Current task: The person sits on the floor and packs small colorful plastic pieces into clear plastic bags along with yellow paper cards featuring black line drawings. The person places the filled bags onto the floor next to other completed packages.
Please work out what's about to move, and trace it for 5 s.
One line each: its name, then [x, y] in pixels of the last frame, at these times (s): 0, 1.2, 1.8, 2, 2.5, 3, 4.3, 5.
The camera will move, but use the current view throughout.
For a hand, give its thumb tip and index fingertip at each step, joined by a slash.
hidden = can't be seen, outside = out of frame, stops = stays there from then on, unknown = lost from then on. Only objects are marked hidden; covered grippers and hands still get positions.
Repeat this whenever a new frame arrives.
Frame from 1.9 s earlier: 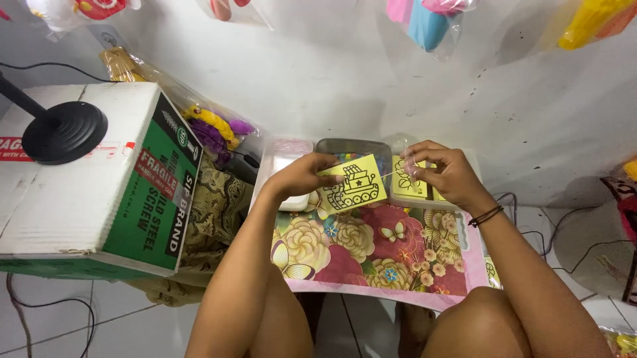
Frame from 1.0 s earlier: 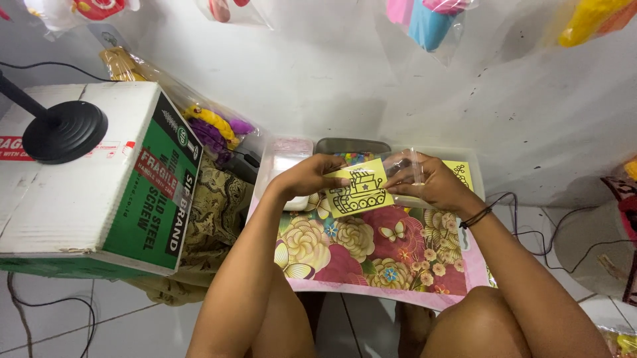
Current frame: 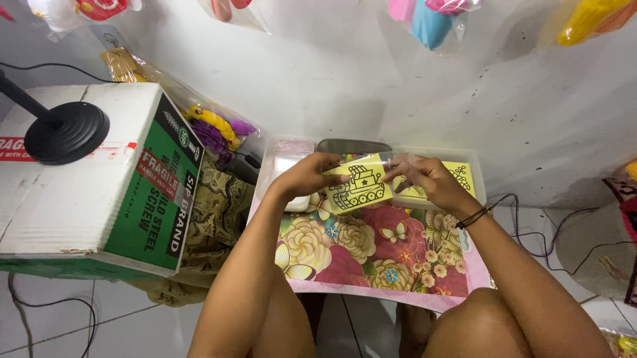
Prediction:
yellow card with tank drawing: [357, 184] [353, 176] [338, 152] [343, 156] [343, 172] [342, 175] [347, 182] [359, 190]
clear plastic bag: [378, 177] [372, 171] [352, 143] [356, 147] [356, 167] [356, 171] [361, 179] [380, 184]
bunch of small colorful plastic pieces: hidden hidden hidden hidden hidden hidden [408, 162] [380, 180]
left hand: [345, 181]/[349, 175] [339, 176]/[338, 165] [327, 155]/[324, 149] [329, 159]/[327, 152] [330, 170]/[331, 158] [331, 174]/[332, 161] [335, 179]/[336, 171] [350, 190]/[352, 183]
right hand: [400, 167]/[386, 179] [392, 171]/[388, 173] [389, 185]/[380, 185] [372, 197]/[372, 181] [387, 196]/[381, 186] [392, 190]/[384, 192] [422, 162]/[420, 148] [394, 176]/[399, 168]

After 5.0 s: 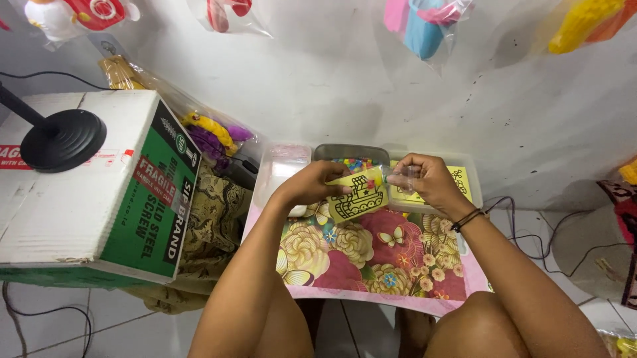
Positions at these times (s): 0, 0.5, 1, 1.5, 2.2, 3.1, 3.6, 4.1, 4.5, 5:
yellow card with tank drawing: [356, 194] [362, 206] [363, 203] [367, 199] [363, 176] [363, 182] [369, 188] [372, 189] [370, 185] [367, 184]
clear plastic bag: [376, 188] [379, 200] [381, 198] [381, 191] [365, 165] [365, 172] [369, 180] [372, 182] [370, 178] [368, 176]
bunch of small colorful plastic pieces: [376, 184] [362, 199] [364, 195] [362, 190] [355, 180] [357, 197] [363, 195] [367, 197] [365, 195] [360, 193]
left hand: [347, 194]/[349, 187] [352, 206]/[354, 197] [353, 202]/[358, 191] [354, 199]/[356, 187] [356, 182]/[358, 154] [375, 184]/[363, 146] [364, 162]/[366, 159] [357, 159]/[360, 160] [354, 156]/[355, 154] [353, 154]/[354, 151]
right hand: [390, 179]/[395, 172] [377, 197]/[379, 194] [379, 195]/[383, 193] [383, 171]/[381, 169] [387, 179]/[386, 177] [383, 178]/[387, 180] [388, 169]/[388, 173] [392, 167]/[391, 172] [399, 167]/[401, 134] [396, 168]/[394, 141]

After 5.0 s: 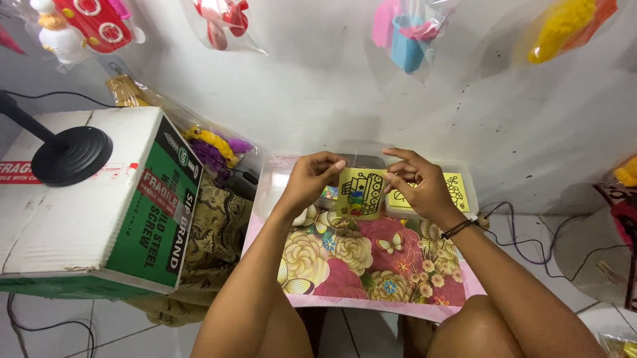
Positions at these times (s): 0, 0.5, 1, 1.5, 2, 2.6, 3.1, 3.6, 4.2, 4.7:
clear plastic bag: [361, 185] [360, 188] [361, 183] [367, 175] [363, 177] [366, 191] [366, 200] [365, 203] [363, 202] [365, 198]
bunch of small colorful plastic pieces: [354, 202] [356, 209] [358, 206] [362, 196] [359, 186] [365, 203] [366, 209] [364, 212] [361, 211] [366, 206]
left hand: [346, 164]/[348, 161] [345, 168]/[336, 141] [331, 152]/[332, 137] [344, 173]/[346, 148] [341, 174]/[348, 165] [340, 170]/[345, 168] [351, 185]/[354, 176] [352, 186]/[353, 180] [344, 183]/[346, 182] [343, 182]/[346, 181]
right hand: [389, 176]/[385, 151] [386, 181]/[379, 156] [389, 179]/[384, 152] [396, 173]/[389, 154] [392, 171]/[386, 164] [393, 171]/[387, 168] [389, 174]/[381, 172] [383, 185]/[380, 181] [381, 193]/[380, 179] [384, 187]/[387, 179]

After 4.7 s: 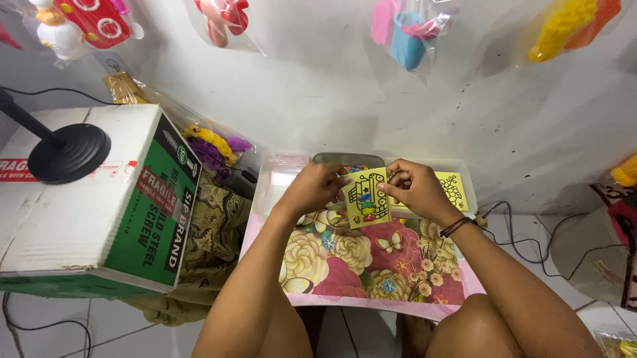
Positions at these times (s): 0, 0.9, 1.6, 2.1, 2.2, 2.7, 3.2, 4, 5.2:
yellow card with tank drawing: [366, 197] [370, 197] [421, 184] [519, 197] [538, 214] [560, 287] [552, 335] outside outside
clear plastic bag: [365, 197] [368, 197] [418, 185] [516, 197] [535, 214] [558, 288] [550, 335] outside outside
bunch of small colorful plastic pieces: [366, 205] [368, 206] [423, 192] [520, 203] [539, 222] [556, 298] [547, 345] outside hidden
left hand: [344, 181]/[347, 179] [337, 182]/[344, 179] [343, 192]/[345, 188] [337, 205]/[345, 198] [337, 205]/[341, 198] [333, 212]/[334, 206] [324, 215]/[332, 206] [324, 215]/[324, 210] [324, 218]/[322, 214]
right hand: [384, 186]/[387, 178] [384, 186]/[388, 178] [436, 166]/[438, 170] [535, 173]/[535, 183] [556, 192]/[554, 203] [582, 281]/[575, 286] [573, 331]/[573, 333] outside outside

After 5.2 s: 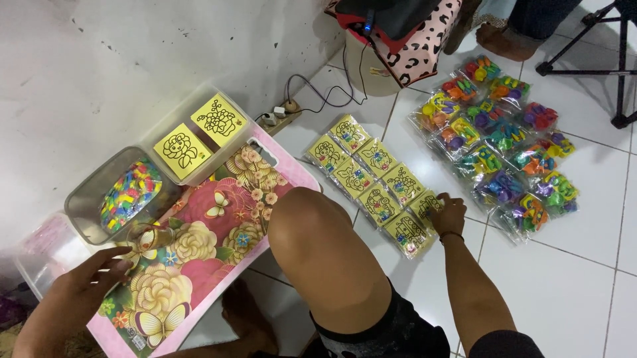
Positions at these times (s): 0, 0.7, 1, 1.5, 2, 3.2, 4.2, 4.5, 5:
clear plastic bag: hidden hidden hidden hidden hidden [82, 258] [82, 278] [58, 253] [75, 234]
left hand: [121, 268]/[125, 259] [120, 269]/[124, 252] [109, 264]/[111, 249] [24, 273]/[16, 269] [57, 292]/[55, 287] [91, 272]/[96, 269] [43, 274]/[64, 260] [11, 262]/[22, 246] [65, 270]/[59, 245]
right hand: [430, 211]/[438, 199] [426, 214]/[424, 206] [438, 203]/[431, 192] [261, 118]/[255, 109] [144, 272]/[151, 253] [201, 244]/[205, 228] [113, 256]/[23, 221] [103, 235]/[101, 228] [95, 215]/[94, 211]

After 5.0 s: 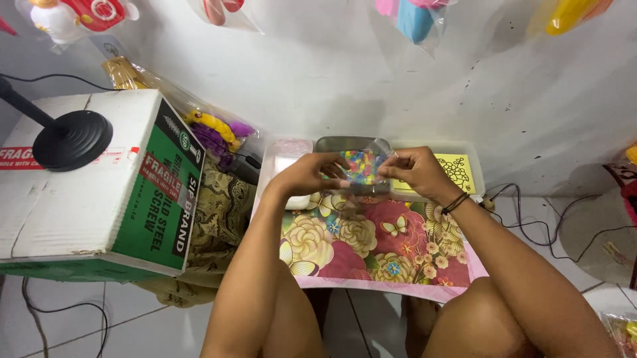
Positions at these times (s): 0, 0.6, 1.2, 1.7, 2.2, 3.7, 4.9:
yellow card with flower drawing: [402, 183] [406, 178] [411, 172] [410, 169] [408, 168] [425, 152] [457, 173]
right hand: [381, 172]/[380, 169] [380, 177]/[383, 178] [417, 185]/[419, 176] [417, 186]/[425, 163] [425, 176]/[433, 155] [441, 162]/[443, 138] [469, 180]/[463, 168]

